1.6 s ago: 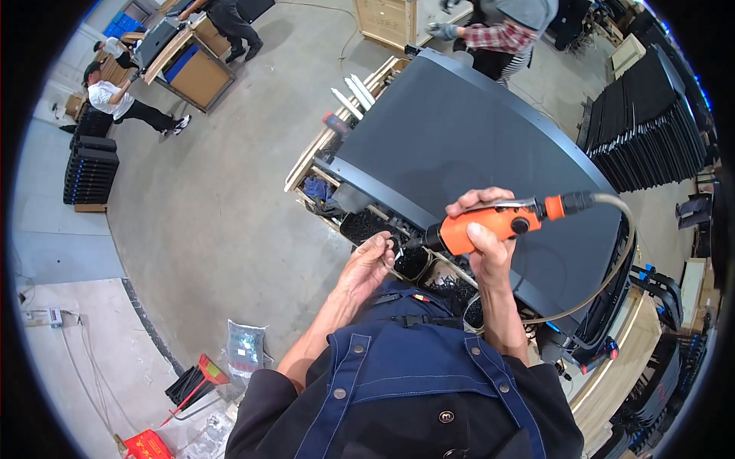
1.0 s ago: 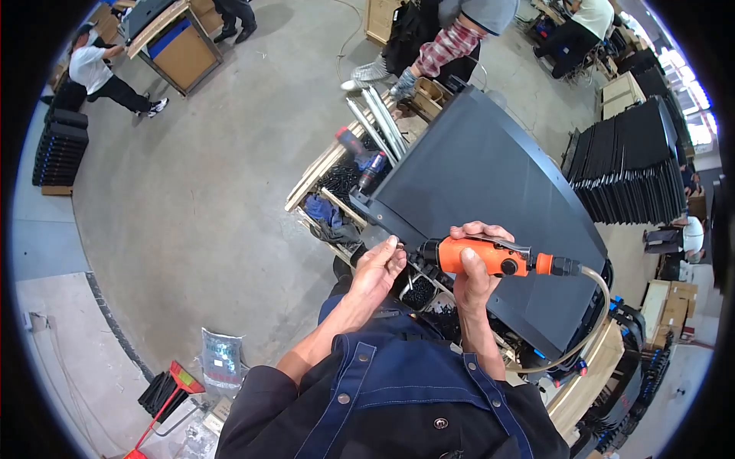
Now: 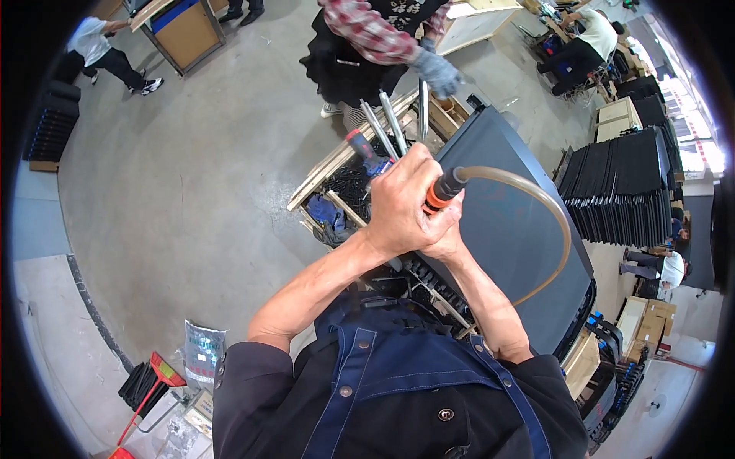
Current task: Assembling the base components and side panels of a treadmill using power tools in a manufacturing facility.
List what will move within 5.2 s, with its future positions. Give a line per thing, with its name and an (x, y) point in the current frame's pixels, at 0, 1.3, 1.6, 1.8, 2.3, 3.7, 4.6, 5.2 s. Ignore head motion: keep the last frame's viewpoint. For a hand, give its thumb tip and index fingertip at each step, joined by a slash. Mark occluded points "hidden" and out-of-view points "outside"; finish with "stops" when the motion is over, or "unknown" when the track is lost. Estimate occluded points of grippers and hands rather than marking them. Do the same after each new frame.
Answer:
orange pneumatic screwdriver: (436, 197) (514, 411) (503, 385) (498, 371) (504, 383) (504, 383) hidden hidden
steel roller with pulley: hidden hidden hidden hidden hidden (519, 437) (576, 397) (557, 388)
black rubber drive belt: hidden hidden hidden hidden hidden hidden (547, 342) (570, 361)
left hand: (453, 200)/(436, 187) (412, 302)/(409, 304) (411, 319)/(408, 321) (416, 330)/(411, 328) (437, 358)/(437, 354) (521, 426)/(516, 423) (580, 399)/(569, 395) (561, 394)/(557, 378)
right hand: (401, 217)/(406, 196) (509, 402)/(508, 406) (494, 374)/(498, 372) (489, 365)/(491, 363) (522, 442)/(519, 437) (500, 442)/(500, 443) (546, 341)/(548, 343) (571, 364)/(572, 357)

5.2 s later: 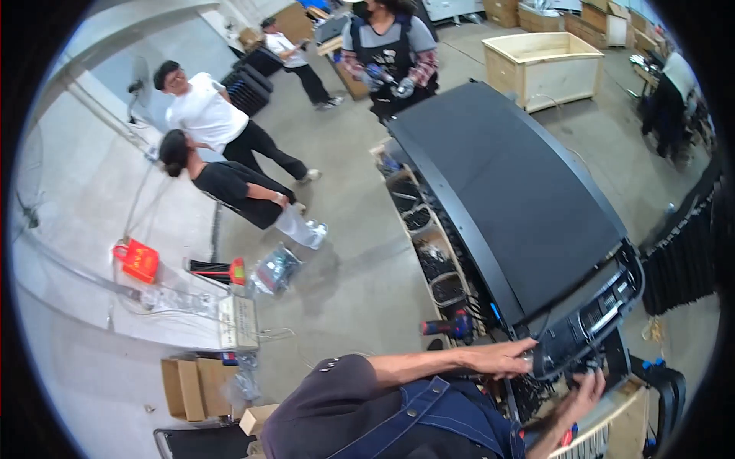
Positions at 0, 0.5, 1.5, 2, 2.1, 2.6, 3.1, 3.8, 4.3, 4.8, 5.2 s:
steel roller with pulley: (528, 359) (481, 339) (596, 191) (608, 185) (601, 183) (501, 299) (507, 308) (519, 322) (513, 316) (519, 314) (521, 312)
black rubber drive belt: (588, 369) (493, 342) (645, 256) (634, 189) (620, 178) (597, 186) (619, 205) (625, 226) (627, 236) stops
left hand: (529, 367)/(538, 349) (484, 352)/(494, 325) (619, 228)/(618, 220) (598, 199)/(601, 189) (595, 207)/(599, 193) (489, 308)/(487, 304) (495, 318)/(490, 317) (516, 331)/(511, 326) (512, 323)/(512, 316) (512, 324)/(512, 317) (511, 310)/(521, 306)
right hand: (588, 372)/(593, 365) (493, 357)/(501, 347) (642, 243)/(636, 258) (627, 181)/(623, 203) (612, 170)/(612, 195) (604, 177)/(600, 190) (622, 208)/(621, 226) (628, 227)/(626, 241) (609, 322)/(601, 326) (514, 370)/(519, 365) (570, 371)/(569, 369)

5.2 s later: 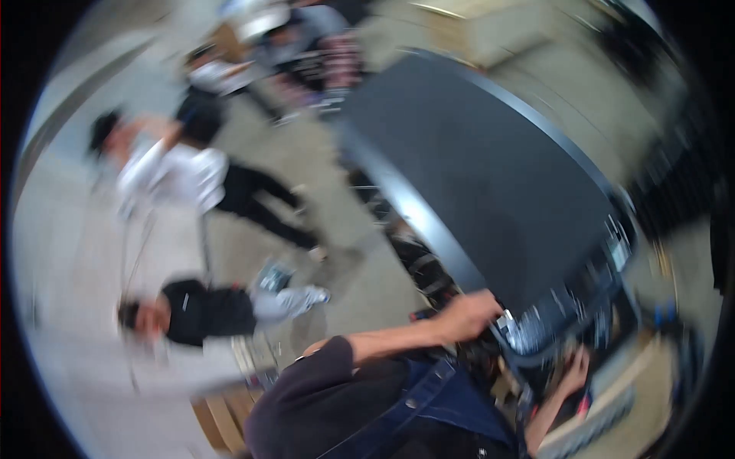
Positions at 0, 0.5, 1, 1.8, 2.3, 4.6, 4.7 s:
blue cordless drill with long bit: (566, 406) (566, 406) (566, 406) (568, 406) (520, 441) (534, 404) (536, 406)
left hand: (492, 317)/(501, 311) (499, 320)/(512, 329) (489, 314)/(497, 323) (484, 323)/(489, 318) (483, 321)/(483, 317) (496, 278)/(505, 259) (489, 274)/(498, 254)
right hand: (578, 350)/(578, 347) (508, 363)/(515, 360) (496, 352)/(500, 349) (557, 409)/(563, 420) (511, 433)/(523, 431) (517, 409)/(526, 397) (518, 409)/(527, 398)

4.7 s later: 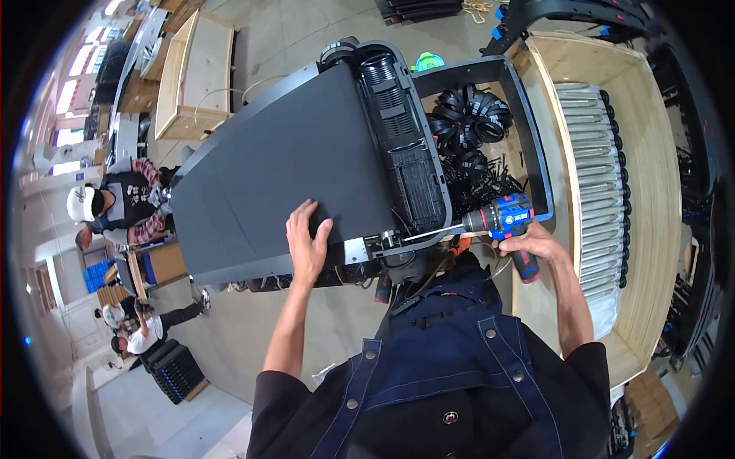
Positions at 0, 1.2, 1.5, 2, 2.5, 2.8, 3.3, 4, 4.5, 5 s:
treadmill deck: (299, 178) (299, 178) (299, 178) (299, 178) (299, 178) (260, 197) (276, 123) (327, 180) (292, 187) (255, 195)
blue cordless drill with long bit: (511, 224) (544, 186) stops
left hand: (330, 223)/(320, 205) (336, 229)/(321, 215) (335, 255)/(319, 233) (249, 272)/(233, 258) (227, 283)/(219, 274) (150, 312)/(129, 307) (95, 160)/(102, 162) (197, 151)/(201, 147) (221, 253)/(213, 246) (221, 250)/(215, 245)
right hand: (501, 247)/(499, 228) (540, 210)/(561, 202) (462, 243)/(473, 229) (317, 241)/(318, 241) (306, 262)/(303, 257) (220, 379)/(203, 320) (294, 172)/(296, 163) (355, 226)/(339, 220) (364, 269)/(355, 277) (341, 268)/(353, 277)

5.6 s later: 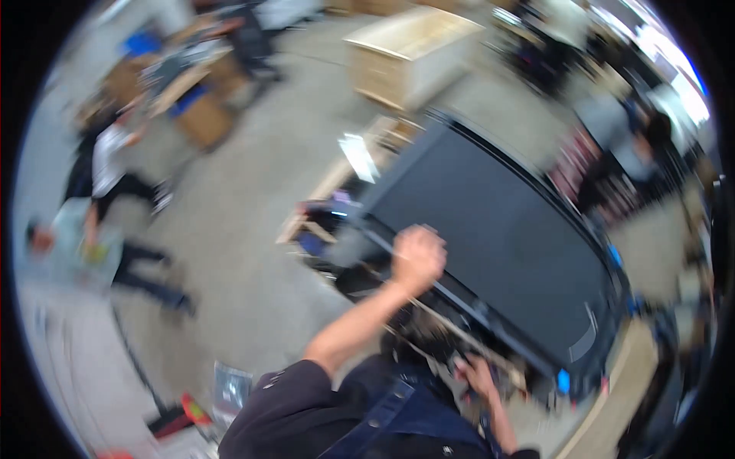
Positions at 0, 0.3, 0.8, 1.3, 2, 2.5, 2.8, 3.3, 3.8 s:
blue cordless drill with short bit: (479, 376) (479, 376) (474, 379) (459, 378) (468, 399) (504, 391) (509, 386) (521, 379) (533, 365)
bunch of small black brackets: hidden (527, 304) (559, 261) stops
left hand: (441, 252)/(438, 243) (434, 243)/(433, 233) (431, 245)/(430, 234) (463, 365)/(464, 359) (455, 359)/(453, 355) (496, 372)/(498, 368) (503, 372)/(503, 368) (518, 365)/(519, 361) (551, 315)/(544, 320)
right hand: (460, 361)/(459, 365) (533, 324)/(519, 323) (496, 360)/(487, 362) (460, 377)/(482, 380) (500, 413)/(502, 391) (524, 411)/(525, 398) (531, 411)/(532, 392) (542, 403)/(546, 383) (553, 387)/(557, 368)

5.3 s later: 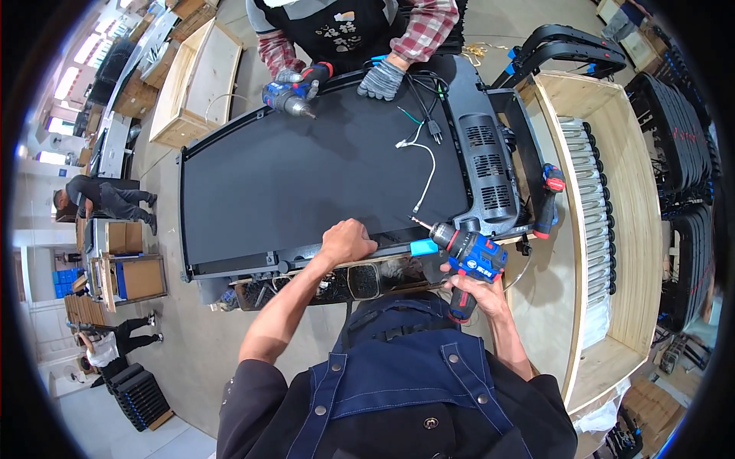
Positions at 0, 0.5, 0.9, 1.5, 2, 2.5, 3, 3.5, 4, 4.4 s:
blue cordless drill with short bit: (474, 258) (478, 259) (474, 255) (442, 235) (429, 240) (428, 234) (419, 247) (429, 285) (432, 286) (442, 288)
left hand: (369, 244)/(361, 244) (383, 235)/(379, 236) (397, 227)/(395, 219) (399, 226)/(395, 222) (402, 228)/(400, 224) (389, 254)/(390, 244) (371, 288)/(372, 287) (366, 284)/(366, 289) (362, 284)/(376, 279) (373, 280)/(382, 274)
right hand: (454, 279)/(456, 254) (458, 282)/(461, 254) (466, 278)/(470, 258) (454, 255)/(458, 242) (449, 248)/(442, 232) (444, 242)/(441, 229) (455, 251)/(436, 231) (440, 307)/(442, 286) (429, 315)/(423, 297) (433, 317)/(429, 294)

